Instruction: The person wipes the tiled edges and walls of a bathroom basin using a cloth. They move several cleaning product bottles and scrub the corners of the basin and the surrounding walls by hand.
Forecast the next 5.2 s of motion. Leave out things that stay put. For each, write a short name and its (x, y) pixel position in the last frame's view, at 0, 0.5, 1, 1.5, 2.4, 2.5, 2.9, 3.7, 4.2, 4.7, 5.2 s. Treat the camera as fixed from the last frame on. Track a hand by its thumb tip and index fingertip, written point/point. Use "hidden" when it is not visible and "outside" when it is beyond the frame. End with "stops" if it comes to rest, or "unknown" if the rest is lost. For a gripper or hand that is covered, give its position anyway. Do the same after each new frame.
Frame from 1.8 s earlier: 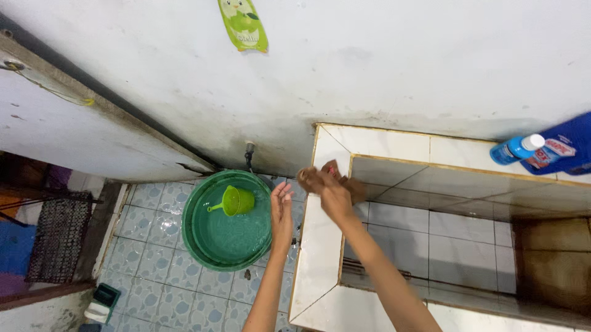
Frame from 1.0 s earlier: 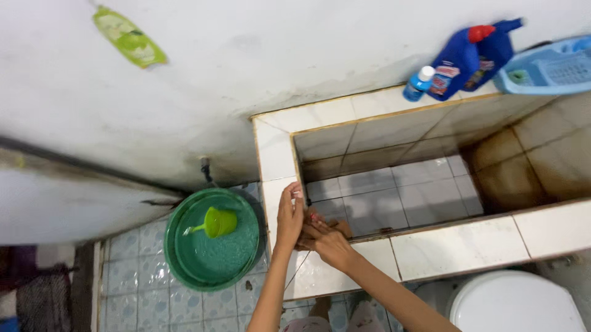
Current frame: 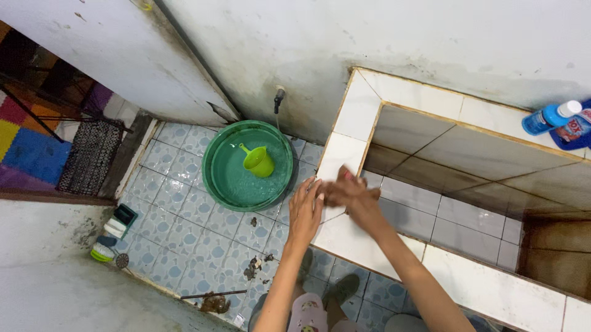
brown cloth: (347, 190) (354, 185) (362, 178) (355, 229) (514, 305) (532, 308) outside outside outside outside outside
left hand: (320, 197)/(318, 181) (328, 191)/(327, 174) (339, 193)/(343, 176) (345, 201)/(351, 185) (438, 293)/(456, 273) (447, 296)/(468, 278) (513, 306)/(530, 287) outside outside outside outside
right hand: (342, 198)/(329, 196) (347, 197)/(332, 186) (358, 188)/(361, 173) (326, 246)/(321, 238) (492, 307)/(497, 290) (512, 308)/(518, 291) outside outside outside outside outside

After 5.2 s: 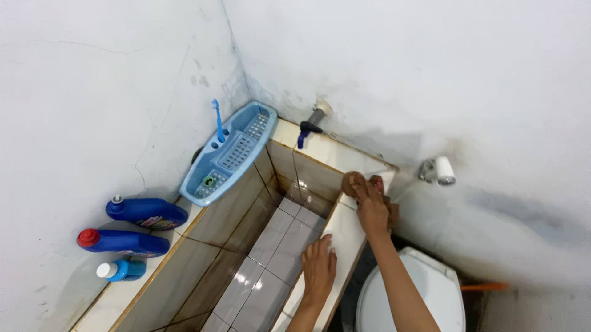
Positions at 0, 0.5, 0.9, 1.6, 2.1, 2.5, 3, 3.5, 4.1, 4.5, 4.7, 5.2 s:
brown cloth: (368, 192) (354, 165) (325, 152) (330, 148) (334, 154) (312, 144) (290, 134) (347, 153) (349, 157) (356, 166) (348, 144) (313, 139)
light blue plastic soap tray with toothbrush: (230, 153) (230, 153) (230, 153) (250, 158) (255, 188) (237, 205) (238, 187) (256, 155) (241, 152) (234, 159) stops
left hand: (332, 252)/(330, 237) (308, 191)/(303, 187) (286, 177)/(286, 179) (258, 174)/(259, 176) (265, 212)/(272, 212) (252, 225)/(265, 230) (252, 210)/(262, 210) (262, 176)/(269, 178) (250, 167)/(256, 170) (295, 170)/(297, 171) (308, 164)/(299, 152) (307, 177)/(301, 146)
right hand: (365, 201)/(357, 186) (346, 168)/(336, 156) (322, 158)/(319, 154) (323, 153)/(325, 150) (315, 160)/(321, 156) (301, 151)/(296, 136) (278, 143)/(273, 134) (332, 159)/(325, 146) (339, 160)/(332, 149) (351, 174)/(351, 161) (348, 151)/(352, 135) (310, 137)/(316, 125)

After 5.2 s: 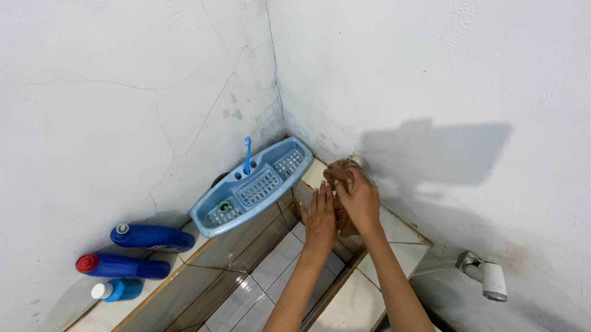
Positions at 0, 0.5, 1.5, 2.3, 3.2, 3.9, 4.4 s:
brown cloth: (342, 184) (353, 175) (347, 204) (356, 179) (400, 236) (332, 320) outside
left hand: (327, 220)/(327, 186) (327, 218)/(325, 187) (307, 230)/(308, 200) (325, 221)/(323, 195) (346, 271)/(338, 240) outside outside
right hand: (339, 182)/(348, 170) (357, 184)/(353, 164) (333, 206)/(325, 188) (356, 195)/(352, 170) (381, 238)/(387, 220) (314, 318)/(321, 302) outside

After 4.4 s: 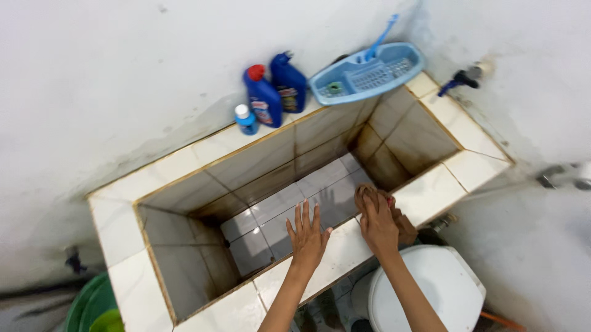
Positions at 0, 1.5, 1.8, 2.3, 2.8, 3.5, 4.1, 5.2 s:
brown cloth: (382, 210) (225, 299) (189, 303) (166, 284) (161, 265) (137, 222) (145, 202) (145, 196)
left hand: (331, 229)/(317, 205) (182, 320)/(153, 326) (158, 325)/(130, 331) (150, 291)/(130, 288) (128, 294)/(110, 292) (137, 237)/(116, 237) (138, 235)/(116, 230) (135, 233)/(116, 227)
right hand: (365, 217)/(367, 196) outside (186, 330)/(161, 330) (150, 307)/(133, 293) (165, 267)/(156, 256) (142, 229)/(123, 220) (144, 207)/(129, 197) (142, 207)/(127, 196)

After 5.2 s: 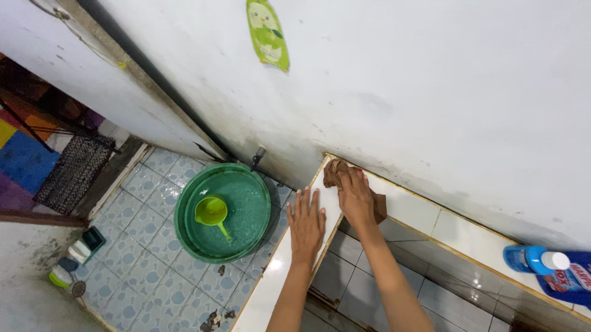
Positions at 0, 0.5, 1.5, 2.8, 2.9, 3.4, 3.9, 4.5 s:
brown cloth: (351, 186) (426, 223) (424, 328) outside outside (365, 247) (338, 234) (337, 233)
left hand: (322, 210)/(315, 190) (319, 212)/(315, 193) (416, 322)/(420, 302) (338, 290)/(343, 278) (340, 282)/(344, 271) (338, 264)/(351, 248) (334, 276)/(338, 259) (339, 277)/(347, 242)
right hand: (339, 191)/(341, 173) (415, 228)/(424, 211) outside outside outside (376, 244)/(372, 241) (345, 226)/(342, 228) (345, 221)/(343, 225)

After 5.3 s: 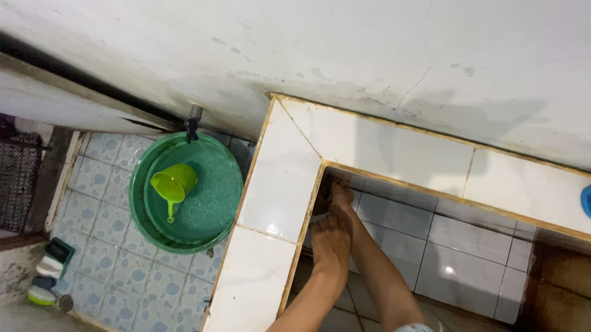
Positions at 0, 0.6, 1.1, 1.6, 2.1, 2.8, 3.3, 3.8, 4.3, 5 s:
brown cloth: (327, 194) (362, 199) (331, 193) (328, 193) (327, 192) (337, 188) (337, 186) (372, 202) (356, 196) (376, 204)
left hand: (334, 242)/(332, 211) (336, 254)/(338, 208) (339, 263)/(335, 221) (333, 255)/(334, 211) (334, 256)/(335, 216) (335, 257)/(333, 229) (334, 249)/(346, 212) (336, 251)/(356, 201) (334, 256)/(345, 205) (327, 240)/(347, 205)
right hand: (338, 178)/(331, 186) (363, 185)/(363, 178) (333, 175)/(331, 178) (332, 177)/(331, 179) (333, 177)/(333, 188) (340, 175)/(337, 177) (342, 181)/(345, 183) (383, 190)/(377, 188) (374, 188)/(370, 186) (399, 197)/(390, 197)

